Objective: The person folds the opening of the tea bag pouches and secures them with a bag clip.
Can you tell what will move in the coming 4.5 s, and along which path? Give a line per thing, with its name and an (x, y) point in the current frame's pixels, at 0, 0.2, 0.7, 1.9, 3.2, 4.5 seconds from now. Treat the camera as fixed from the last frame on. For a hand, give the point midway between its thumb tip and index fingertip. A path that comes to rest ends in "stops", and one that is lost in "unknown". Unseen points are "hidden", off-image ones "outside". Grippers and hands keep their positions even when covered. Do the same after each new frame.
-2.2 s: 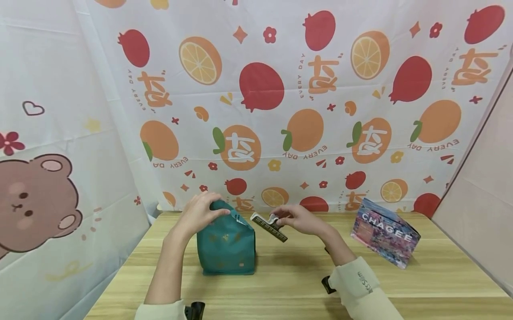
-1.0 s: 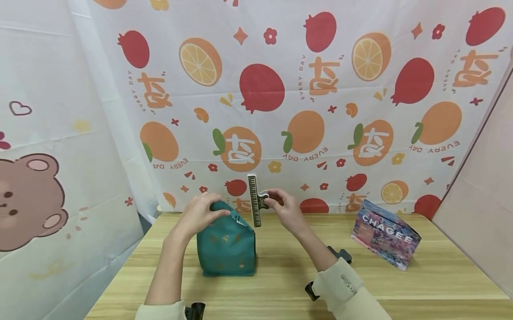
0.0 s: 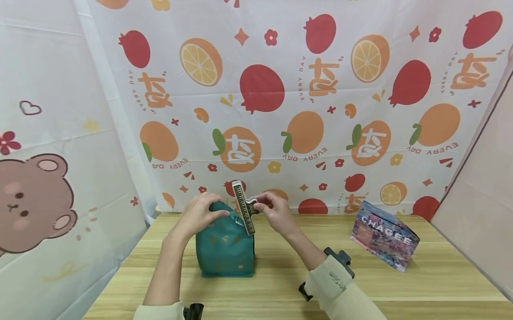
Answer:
white-edged green and gold bag clip: (244, 207) (244, 209) (240, 212) (235, 213) (233, 213) (230, 212)
left hand: (214, 212) (213, 213) (214, 213) (210, 212) (194, 209) (193, 230)
right hand: (240, 203) (239, 205) (234, 207) (227, 210) (230, 221) (225, 239)

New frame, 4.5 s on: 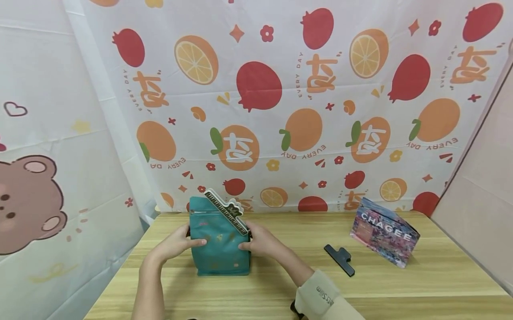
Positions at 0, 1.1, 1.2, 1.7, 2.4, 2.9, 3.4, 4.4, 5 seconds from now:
pink and blue CHAGEE tea pouch: (385, 232) (385, 232) (385, 232) (385, 232) (385, 232) (385, 233) (381, 231) (367, 235) (364, 235)
left hand: (192, 231) (186, 253) (193, 255) (250, 249) (291, 241) (298, 241) (312, 235) (326, 229) (329, 231)
right hand: (224, 239) (258, 223) (267, 220) (316, 209) (383, 216) (396, 231) (395, 234) (382, 232) (379, 231)

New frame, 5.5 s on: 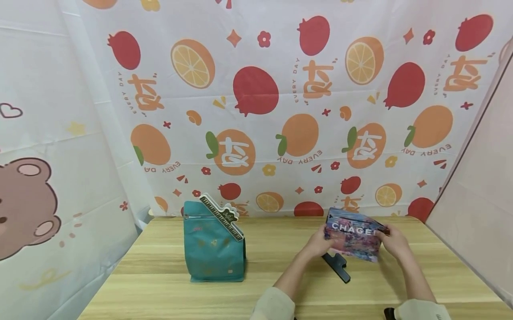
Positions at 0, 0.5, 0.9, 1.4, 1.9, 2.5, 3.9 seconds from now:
pink and blue CHAGEE tea pouch: (354, 235) (345, 234) (337, 235) (322, 232) (309, 231) (302, 234) (290, 243)
left hand: (320, 233) (310, 233) (304, 234) (289, 230) (275, 230) (262, 226) (253, 225)
right hand: (366, 232) (358, 230) (350, 230) (332, 226) (317, 227) (310, 228) (297, 237)

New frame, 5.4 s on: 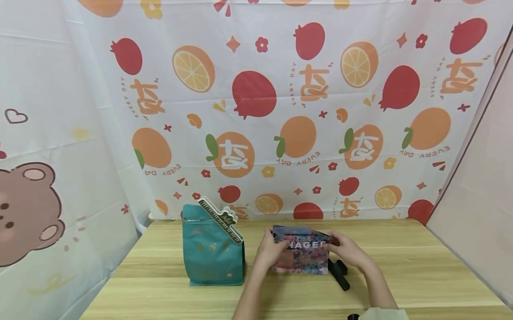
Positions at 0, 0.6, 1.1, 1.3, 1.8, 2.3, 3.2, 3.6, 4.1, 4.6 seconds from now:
left hand: (267, 234) (267, 226) (284, 225) (297, 229) (301, 229) (299, 229) (296, 229) (302, 235) (299, 232) (299, 232)
right hand: (310, 244) (310, 234) (311, 231) (310, 231) (309, 232) (308, 234) (304, 236) stops

